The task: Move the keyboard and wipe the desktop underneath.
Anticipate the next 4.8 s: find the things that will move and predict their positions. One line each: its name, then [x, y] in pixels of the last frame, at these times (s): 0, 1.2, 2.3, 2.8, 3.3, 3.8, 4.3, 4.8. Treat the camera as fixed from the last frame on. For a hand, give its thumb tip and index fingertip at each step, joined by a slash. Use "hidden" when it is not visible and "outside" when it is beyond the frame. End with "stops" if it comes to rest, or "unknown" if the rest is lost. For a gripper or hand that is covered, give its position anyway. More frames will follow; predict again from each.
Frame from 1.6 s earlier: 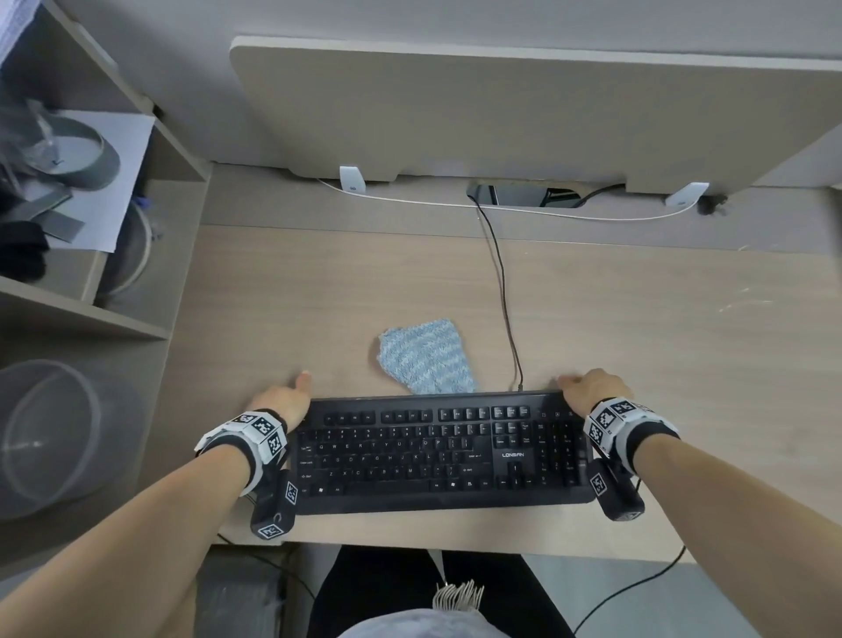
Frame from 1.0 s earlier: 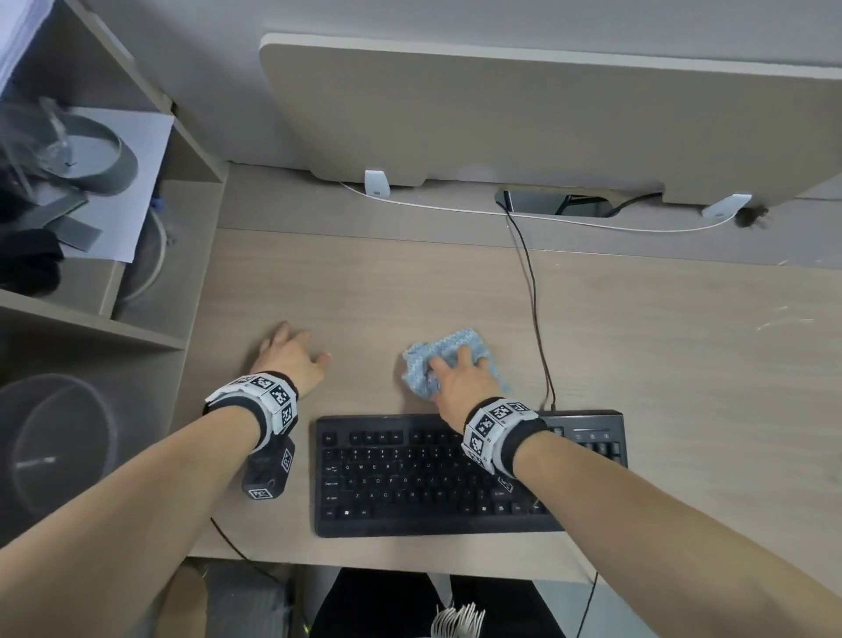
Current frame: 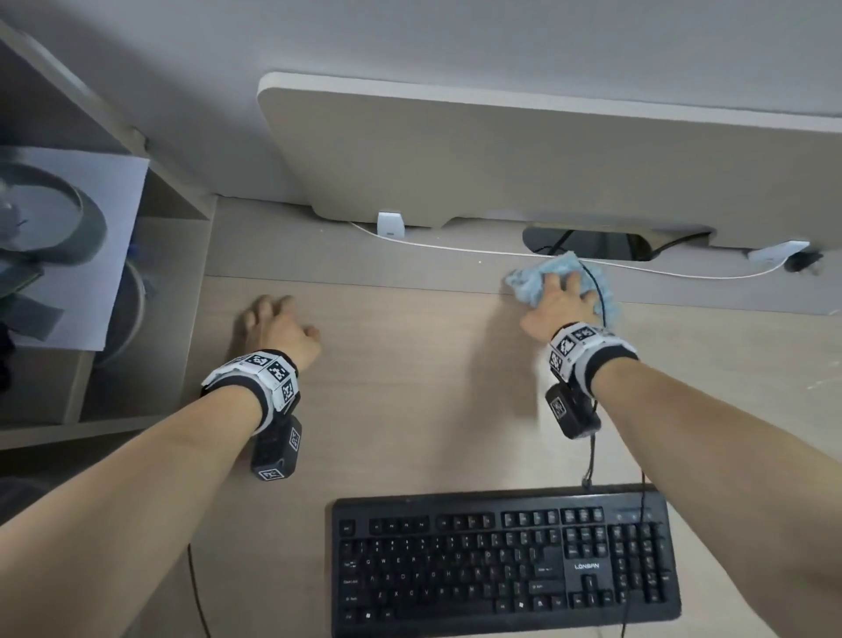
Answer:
light blue cloth: [559, 284] [406, 289] [384, 254] [290, 248] [461, 259] [478, 256] [442, 308] [382, 266]
left hand: [307, 329]/[287, 299] [314, 321]/[292, 307] [294, 327]/[280, 307] [262, 337]/[228, 324] [264, 332]/[228, 320] [330, 328]/[308, 301] [344, 331]/[321, 313] [275, 348]/[264, 325]
right hand: [534, 325]/[551, 279] [422, 323]/[398, 289] [412, 290]/[382, 241] [296, 291]/[274, 248] [464, 296]/[466, 262] [494, 294]/[479, 255] [468, 336]/[436, 302] [385, 301]/[372, 261]

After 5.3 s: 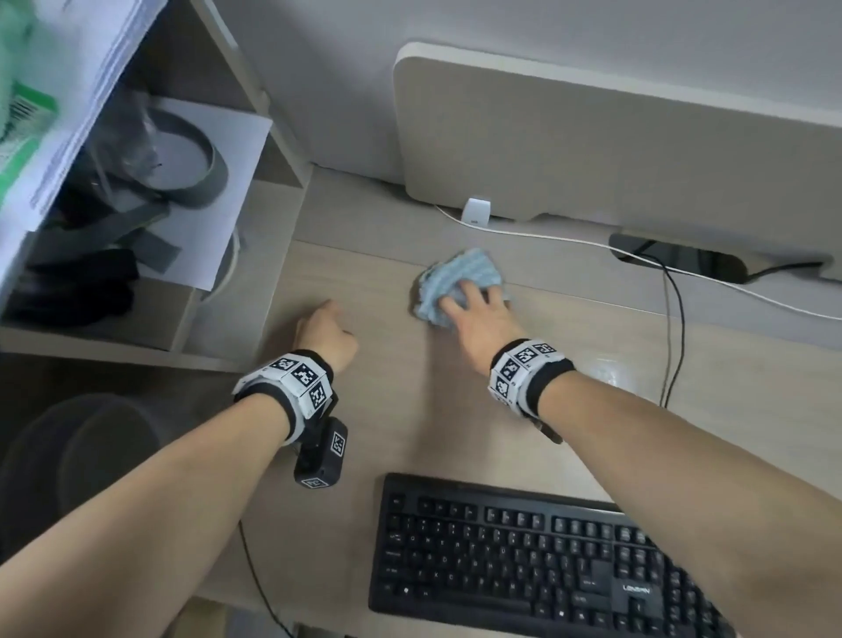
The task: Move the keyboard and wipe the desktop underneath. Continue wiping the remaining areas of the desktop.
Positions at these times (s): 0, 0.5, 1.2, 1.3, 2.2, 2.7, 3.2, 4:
black keyboard: [546, 567] [546, 567] [527, 536] [526, 533] [474, 332] [458, 290] [439, 282] [381, 268]
light blue cloth: [457, 285] [672, 336] [759, 428] [759, 428] [759, 428] [759, 428] [759, 428] [754, 338]
left hand: [337, 334]/[340, 313] [381, 369]/[371, 371] [410, 483]/[380, 500] [411, 485]/[381, 499] [363, 259]/[333, 281] [350, 220]/[332, 235] [464, 268]/[451, 261] [636, 379]/[623, 383]
right hand: [468, 331]/[442, 301] [691, 356]/[705, 330] [716, 520]/[728, 525] [703, 522]/[721, 527] [640, 310]/[659, 337] [617, 273]/[614, 287] [674, 368]/[700, 355] [722, 374]/[740, 341]

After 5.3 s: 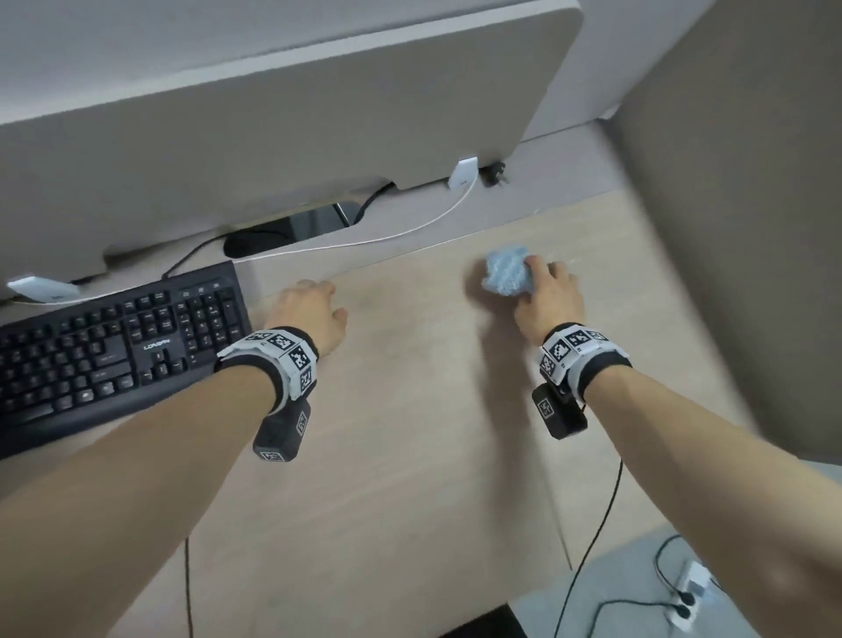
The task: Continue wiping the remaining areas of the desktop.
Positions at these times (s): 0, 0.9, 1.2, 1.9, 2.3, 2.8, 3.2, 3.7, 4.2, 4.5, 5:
light blue cloth: [509, 271] [516, 207] [587, 240] [600, 187] [621, 180] [624, 193] [572, 202] [433, 242] [430, 299] [324, 233] [314, 306]
left hand: [341, 308]/[331, 294] [369, 279]/[328, 273] [376, 277]/[327, 268] [393, 265]/[323, 264] [394, 263]/[320, 263] [393, 266]/[320, 263] [389, 265]/[318, 264] [359, 278]/[321, 272] [321, 336]/[310, 333] [304, 352]/[294, 344] [297, 362]/[302, 356]
right hand: [530, 302]/[528, 266] [507, 239]/[506, 205] [575, 267]/[584, 236] [585, 210]/[612, 187] [627, 201]/[643, 179] [628, 208]/[644, 198] [589, 216]/[588, 202] [461, 267]/[446, 235] [425, 299]/[441, 274] [329, 239]/[337, 229] [336, 314]/[314, 299]

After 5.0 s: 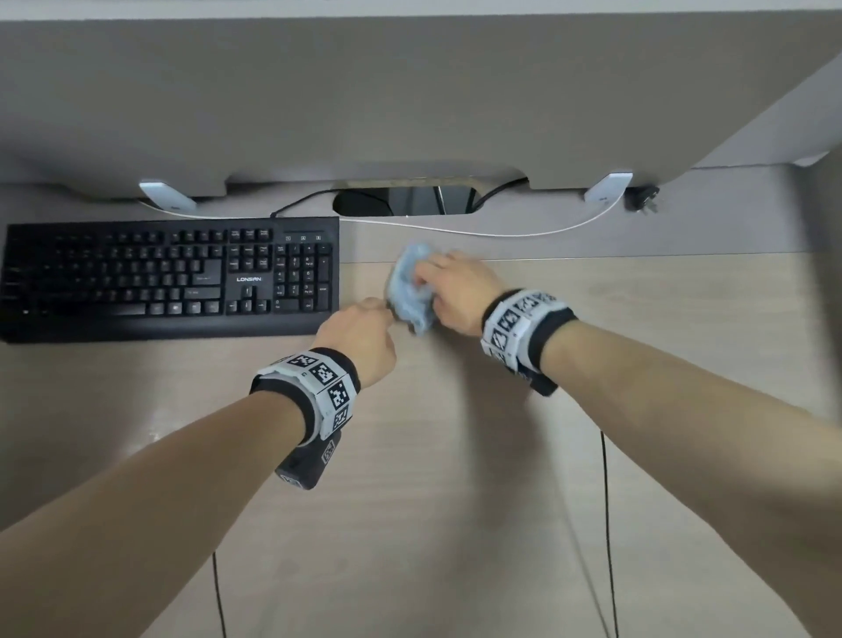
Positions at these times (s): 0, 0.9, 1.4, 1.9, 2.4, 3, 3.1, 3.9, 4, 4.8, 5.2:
light blue cloth: [413, 285] [498, 348] [678, 369] [678, 393] [760, 333] [791, 266] [725, 291] [378, 481] [429, 479] [668, 370] [808, 568]
left hand: [382, 338]/[386, 333] [380, 332]/[393, 316] [448, 326]/[413, 310] [456, 319]/[416, 312] [476, 330]/[416, 309] [451, 331]/[411, 306] [438, 339]/[415, 304] [311, 406]/[329, 374] [312, 411]/[329, 375] [453, 404]/[453, 358] [518, 426]/[517, 381]
right hand: [434, 302]/[417, 279] [499, 381]/[508, 333] [659, 404]/[685, 372] [653, 435]/[669, 387] [727, 364]/[746, 323] [744, 289]/[779, 261] [689, 315]/[719, 279] [369, 528]/[374, 466] [414, 525]/[422, 466] [626, 389]/[661, 358] [773, 579]/[805, 580]

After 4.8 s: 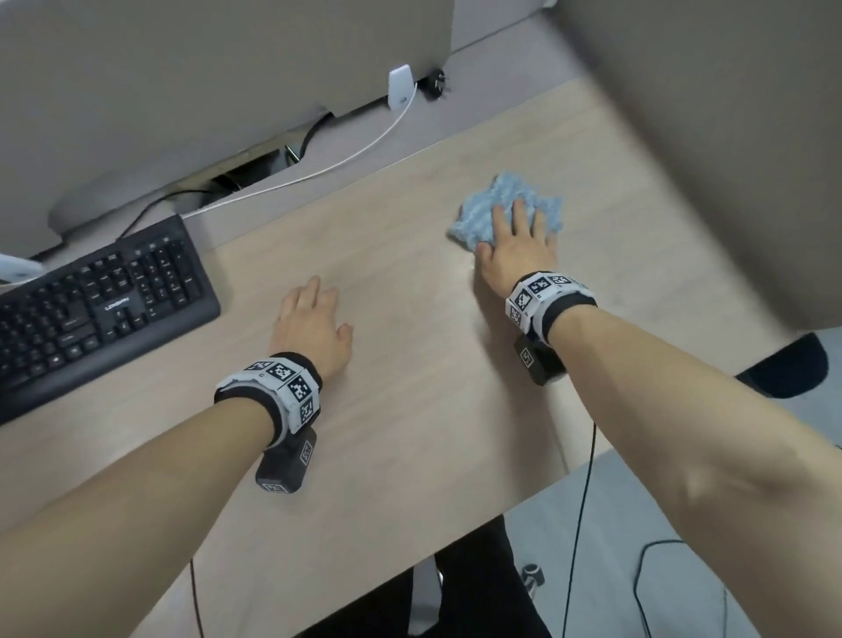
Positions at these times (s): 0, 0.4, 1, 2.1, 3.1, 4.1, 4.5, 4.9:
light blue cloth: [505, 214] [676, 310] [573, 257] [645, 298] [403, 341] [384, 430] [247, 582] [368, 512]
left hand: [343, 327]/[330, 292] [403, 316]/[390, 283] [412, 294]/[382, 273] [381, 290]/[375, 272] [258, 377]/[260, 360] [143, 468]/[148, 439] [134, 495]/[152, 451] [217, 473]/[230, 424]
right hand: [481, 246]/[499, 209] [656, 332]/[682, 321] [547, 289]/[564, 252] [629, 325]/[636, 292] [412, 386]/[387, 330] [374, 474]/[373, 422] [264, 629]/[232, 582] [361, 563]/[354, 504]

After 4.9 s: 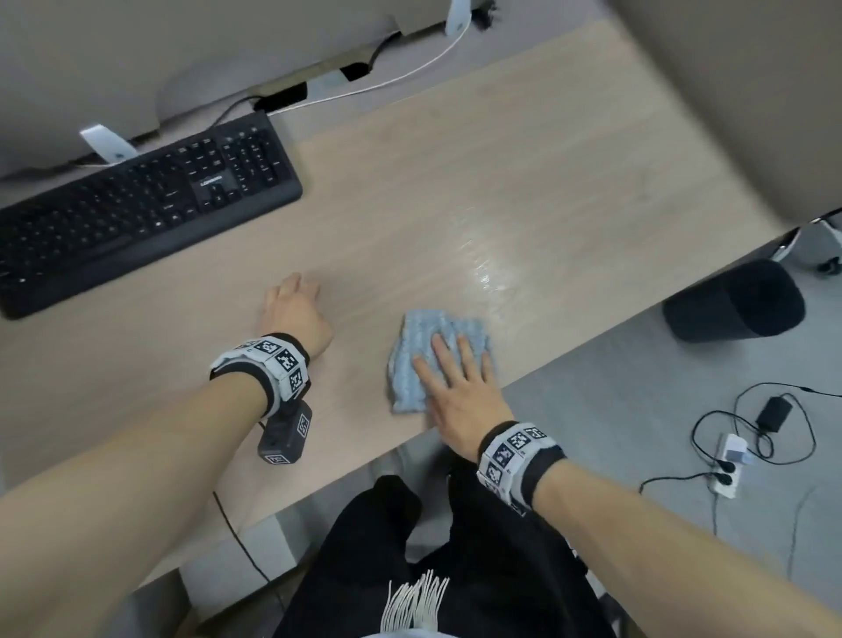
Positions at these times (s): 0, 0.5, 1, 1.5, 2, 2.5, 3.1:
light blue cloth: [437, 358] [637, 277] [733, 187] [523, 255] [407, 209] [270, 397] [105, 336]
left hand: [308, 317]/[314, 283] [455, 253]/[455, 226] [472, 231]/[469, 208] [416, 222]/[409, 198] [192, 309]/[181, 292] [128, 363]/[124, 347] outside/[113, 388]
right hand: [431, 398]/[423, 353] [625, 312]/[625, 276] [719, 212]/[730, 186] [531, 287]/[512, 252] [397, 244]/[398, 206] [305, 412]/[261, 407] [99, 281]/[51, 357]

